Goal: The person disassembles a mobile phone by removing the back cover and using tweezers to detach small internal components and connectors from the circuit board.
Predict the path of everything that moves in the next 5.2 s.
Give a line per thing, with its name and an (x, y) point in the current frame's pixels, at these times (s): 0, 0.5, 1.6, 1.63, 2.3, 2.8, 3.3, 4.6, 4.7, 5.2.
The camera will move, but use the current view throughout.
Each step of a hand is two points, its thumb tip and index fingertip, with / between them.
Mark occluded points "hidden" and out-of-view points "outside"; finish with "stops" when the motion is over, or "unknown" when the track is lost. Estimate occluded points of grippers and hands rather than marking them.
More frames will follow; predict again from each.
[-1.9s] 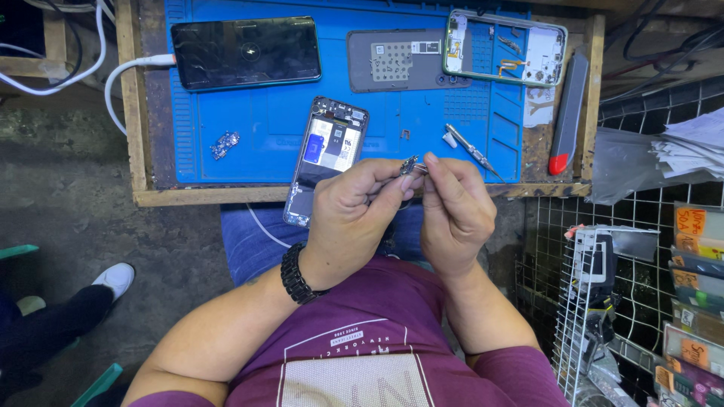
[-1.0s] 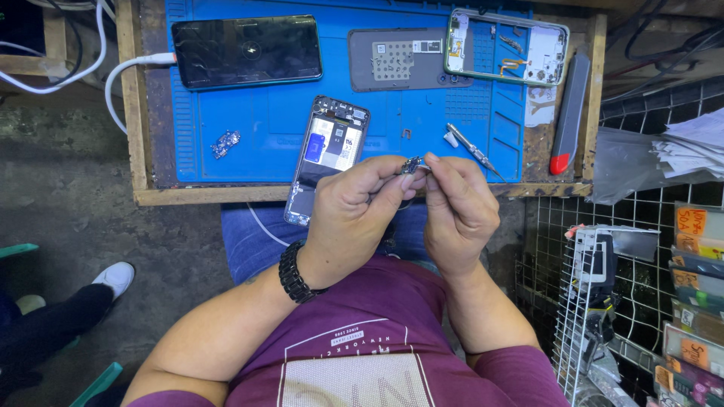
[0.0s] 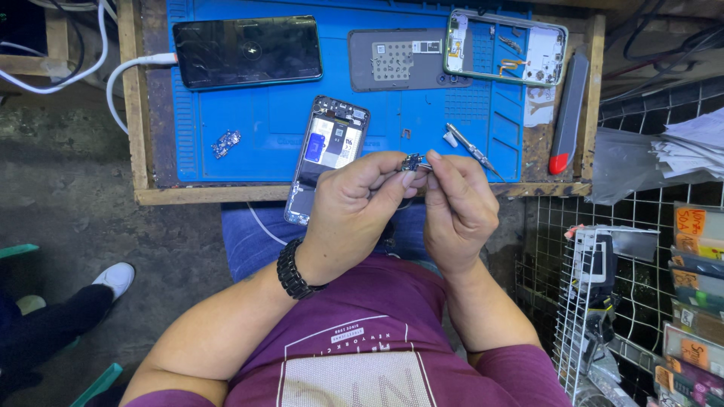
small blue circuit board with silver patches: (412, 163) (413, 163) (412, 165) (412, 164) (412, 164) (412, 163) (410, 162) (396, 146) (395, 151) (412, 164)
black-handled tweezers: (425, 166) (425, 168) (426, 169) (426, 169) (426, 169) (424, 172) (423, 174) (432, 204) (438, 205) (481, 198)
left hand: (410, 176)/(421, 165) (409, 176)/(420, 165) (407, 178)/(418, 165) (407, 178)/(419, 164) (407, 177)/(418, 164) (406, 176)/(418, 163) (405, 176)/(416, 163) (392, 157)/(393, 138) (395, 157)/(395, 148) (414, 172)/(416, 137)
right hand: (430, 172)/(430, 153) (428, 172)/(428, 156) (430, 174)/(430, 158) (429, 174)/(430, 159) (428, 173)/(430, 159) (426, 174)/(428, 163) (424, 176)/(427, 165) (430, 211)/(429, 195) (432, 212)/(436, 197) (465, 192)/(464, 176)

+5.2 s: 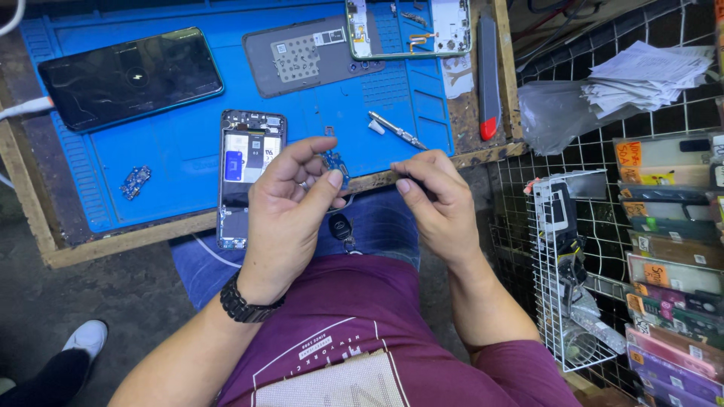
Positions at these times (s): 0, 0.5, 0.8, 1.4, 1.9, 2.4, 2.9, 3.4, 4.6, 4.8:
small blue circuit board with silver patches: (336, 166) (351, 180) (353, 179) (352, 182) stops
black-handled tweezers: (416, 185) (391, 183) (385, 188) (390, 192) (386, 192) (386, 193) (386, 193) (385, 193) (387, 197) (392, 199)
left hand: (339, 174)/(334, 139) (351, 179)/(344, 166) (352, 181)/(349, 158) (352, 183)/(350, 165) (353, 186)/(350, 168) stops
right hand: (400, 182)/(396, 166) (391, 190)/(380, 169) (385, 202)/(372, 177) (385, 206)/(373, 180) (382, 206)/(372, 181) (381, 207)/(371, 183) (381, 206)/(372, 184) (382, 205)/(373, 185) (379, 209)/(367, 186) (378, 207)/(366, 184)

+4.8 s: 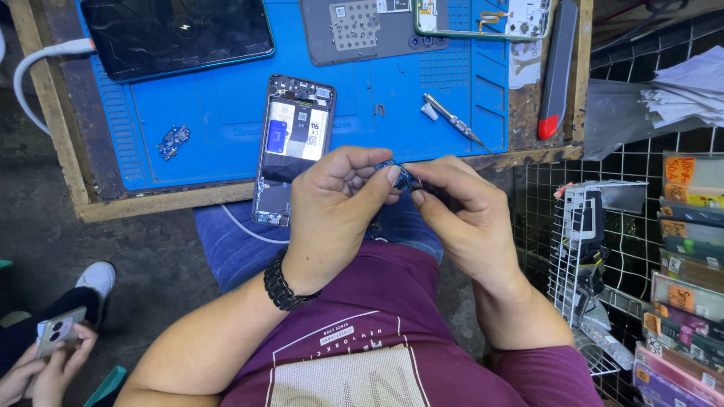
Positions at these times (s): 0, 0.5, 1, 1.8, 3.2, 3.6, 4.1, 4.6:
small blue circuit board with silver patches: (396, 174) (397, 177) (399, 176) (399, 172) (200, 127) stops
black-handled tweezers: (433, 191) (434, 196) (429, 192) (438, 182) (421, 157) (409, 164) (424, 144) (425, 142)
left hand: (391, 172)/(391, 155) (394, 175)/(394, 157) (395, 177)/(396, 153) (398, 175)/(404, 146) (302, 130)/(306, 114) (392, 147)/(385, 156) (346, 47)/(342, 31) outside
right hand: (415, 197)/(407, 171) (421, 194)/(416, 174) (425, 194)/(415, 168) (431, 182)/(423, 151) (419, 158)/(417, 134) (410, 168)/(407, 146) (421, 147)/(422, 122) (421, 146)/(426, 122)

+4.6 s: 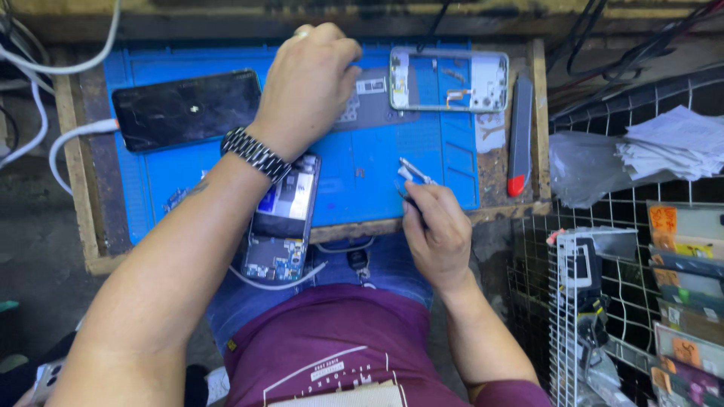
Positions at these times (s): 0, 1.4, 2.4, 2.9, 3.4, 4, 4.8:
small blue circuit board: (174, 200) (174, 200) (172, 212) (274, 207) (346, 221) (346, 231) (347, 233)
black-handled tweezers: (409, 200) (412, 212) (413, 210) (409, 216) (365, 227) (355, 230) (354, 231)
left hand: (357, 74)/(354, 62) (135, 95)/(125, 77) (173, 229)/(159, 215) (267, 218)/(268, 190) (332, 225)/(340, 211) (336, 225)/(345, 216) (342, 221)/(349, 215)
right hand: (407, 203)/(409, 184) (404, 208)/(407, 190) (406, 205)/(408, 191) (397, 212)/(400, 195) (372, 231)/(365, 218) (373, 242)/(359, 227) (372, 244)/(357, 227)

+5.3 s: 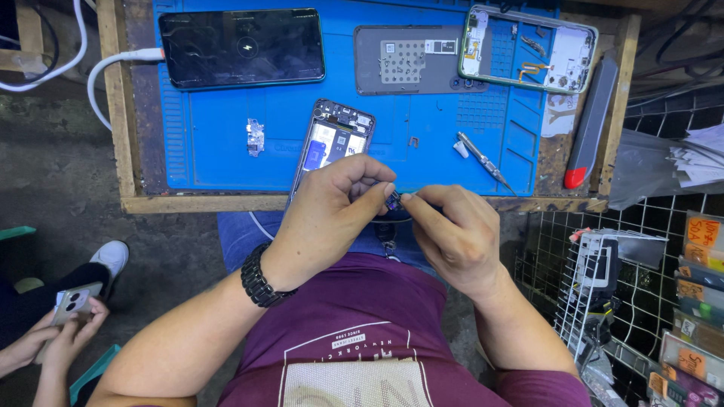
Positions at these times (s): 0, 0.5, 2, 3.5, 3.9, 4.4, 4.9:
small blue circuit board: (393, 201) (394, 203) hidden (392, 186) (389, 192) (402, 187) (403, 183)
black-handled tweezers: (400, 200) (400, 201) (429, 198) (438, 187) (434, 194) (449, 196) (452, 196)
left hand: (391, 188)/(397, 184) (391, 191)/(394, 183) (392, 188)/(390, 185) (375, 200)/(386, 174) (369, 205)/(377, 196) (253, 167)/(222, 141) (228, 148)/(218, 138)
right hand: (415, 214)/(405, 196) (416, 214)/(406, 196) (398, 194)/(396, 193) (413, 190)/(412, 173) (410, 198)/(412, 180) (425, 191)/(428, 181) (425, 188)/(429, 181)

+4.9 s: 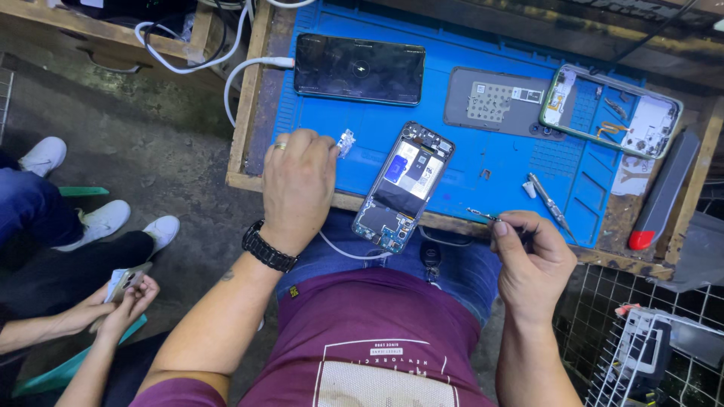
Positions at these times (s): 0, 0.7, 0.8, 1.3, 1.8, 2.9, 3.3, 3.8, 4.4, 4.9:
small blue circuit board with silver patches: (345, 142) (325, 140) (324, 138) outside hidden hidden hidden hidden hidden hidden
small blue circuit board: (481, 215) (479, 210) (481, 209) (481, 203) (476, 209) (453, 226) (449, 232) (488, 240) (506, 241) (465, 207)
black-handled tweezers: (525, 236) (521, 233) (523, 233) (524, 231) (518, 236) (501, 254) (492, 255) (527, 262) (547, 259) (498, 192)
opened phone with exposed battery: (403, 188) (403, 188) (403, 188) (403, 188) (403, 188) (403, 188) (403, 188) (403, 188) (430, 195) (400, 209)
left hand: (338, 154)/(332, 145) (303, 163)/(307, 146) (298, 163)/(303, 144) outside outside (442, 236)/(454, 213) (443, 239)/(451, 217) (380, 249)/(374, 217) (431, 231)/(434, 162) (396, 243)/(434, 183)
right hand: (499, 224)/(504, 218) (497, 221)/(502, 214) (496, 220)/(502, 213) (498, 216)/(502, 211) (492, 218)/(495, 216) (464, 245)/(476, 230) (460, 247)/(472, 230) (501, 249)/(512, 238) (518, 246)/(527, 235) (477, 202)/(467, 194)

